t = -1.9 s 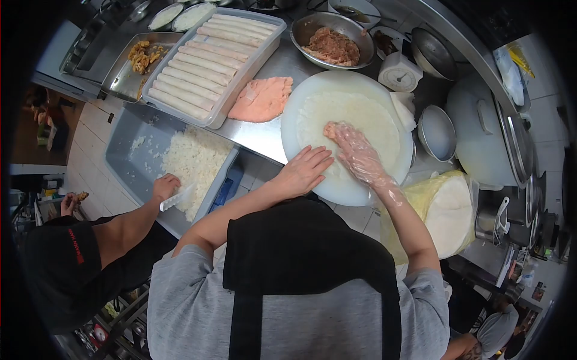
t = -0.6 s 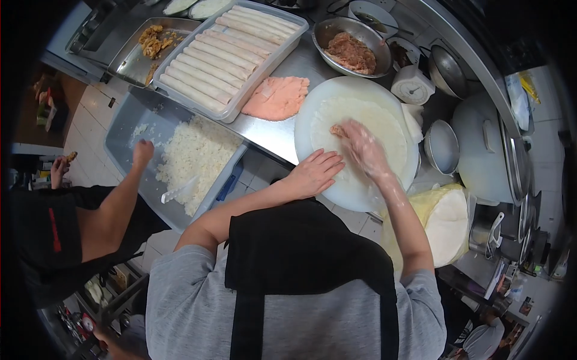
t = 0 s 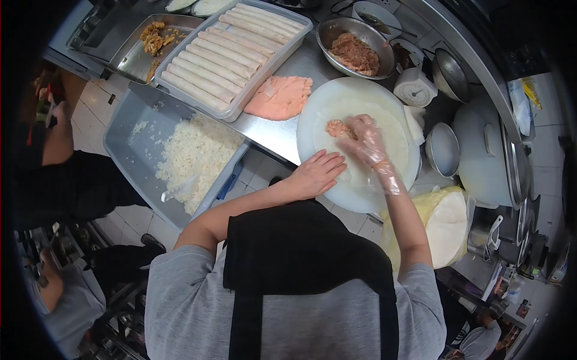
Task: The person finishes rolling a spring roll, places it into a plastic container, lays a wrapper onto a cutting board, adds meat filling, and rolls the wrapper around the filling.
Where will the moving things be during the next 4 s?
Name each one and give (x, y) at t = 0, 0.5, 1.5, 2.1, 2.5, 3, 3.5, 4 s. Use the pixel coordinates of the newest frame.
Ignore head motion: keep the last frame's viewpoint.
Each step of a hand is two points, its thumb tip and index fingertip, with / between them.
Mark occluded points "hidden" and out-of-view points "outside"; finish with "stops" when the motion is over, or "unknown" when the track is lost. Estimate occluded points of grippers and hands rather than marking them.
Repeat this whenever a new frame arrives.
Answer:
portion of pink minced meat filling: (340, 130) (334, 128) (336, 130) (345, 134) (345, 135) (345, 134) (347, 136) (350, 138)
right hand: (344, 138)/(346, 124) (326, 131)/(333, 121) (336, 133)/(340, 123) (350, 151)/(359, 133) (354, 149)/(361, 137) (360, 148)/(365, 133) (356, 149)/(363, 137) (363, 153)/(368, 141)

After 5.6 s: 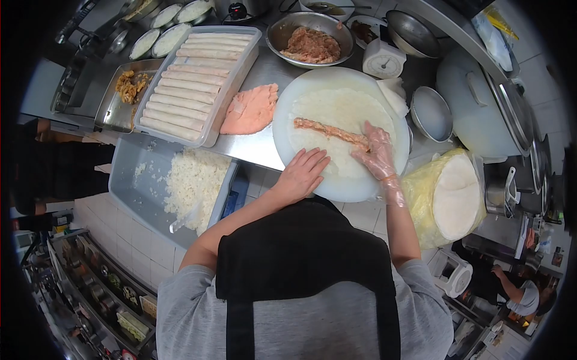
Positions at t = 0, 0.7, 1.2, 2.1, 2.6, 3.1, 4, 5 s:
right hand: (358, 145)/(361, 127) (356, 148)/(361, 134) (365, 146)/(368, 131) (361, 151)/(367, 133) (325, 134)/(326, 124) (319, 132)/(317, 119) (296, 126)/(301, 117) (368, 149)/(373, 133)

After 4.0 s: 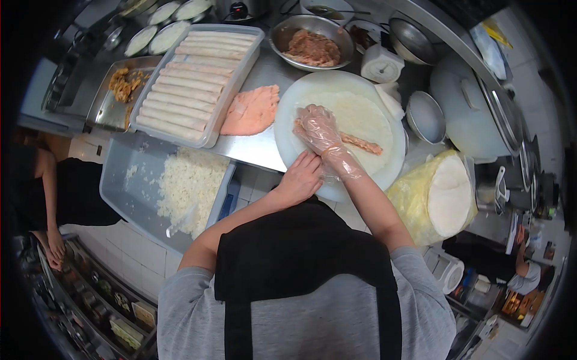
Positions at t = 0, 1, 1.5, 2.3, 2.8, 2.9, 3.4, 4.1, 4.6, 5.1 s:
right hand: (299, 128)/(303, 119) (368, 151)/(372, 135) (374, 152)/(375, 137) (370, 151)/(373, 138) (358, 150)/(363, 133) (360, 152)/(365, 135) (373, 158)/(379, 137) (372, 153)/(374, 137) (328, 138)/(330, 127) (344, 119)/(347, 108)

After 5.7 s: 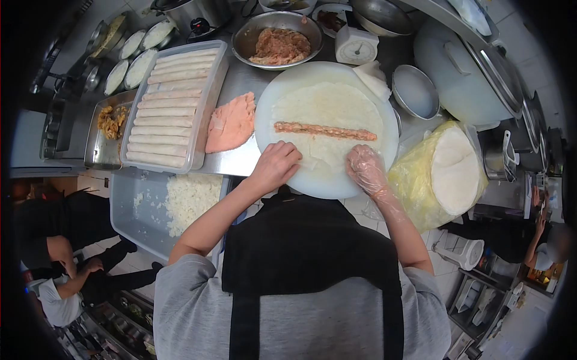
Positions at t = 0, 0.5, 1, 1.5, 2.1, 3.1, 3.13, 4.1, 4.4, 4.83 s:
thin round spring roll wrapper: (326, 129) (326, 124) (329, 101) (328, 105) (329, 105) (327, 103) (328, 103) (326, 104) stops
left hand: (296, 167)/(299, 159) (300, 151)/(298, 147) (302, 85)/(301, 83) (294, 97)/(299, 82) (300, 128)/(306, 114) (349, 133)/(347, 122) (349, 134)/(347, 122) (370, 142)/(370, 131) (341, 136)/(340, 123) (293, 126)/(292, 113)
right hand: (349, 164)/(350, 158) (348, 164)/(350, 157) (353, 96)/(356, 98) (355, 103)/(354, 91) (326, 123)/(326, 117) (361, 100)/(364, 104) (360, 100)/(364, 104) (355, 98)/(362, 103) (354, 98)/(363, 103) (330, 90)/(335, 92)

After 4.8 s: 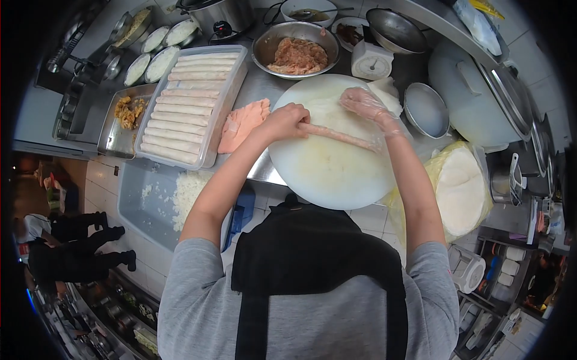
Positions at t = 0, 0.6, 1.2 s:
right hand: (343, 103)/(348, 105) (325, 131)/(331, 127) (324, 126)/(324, 122)

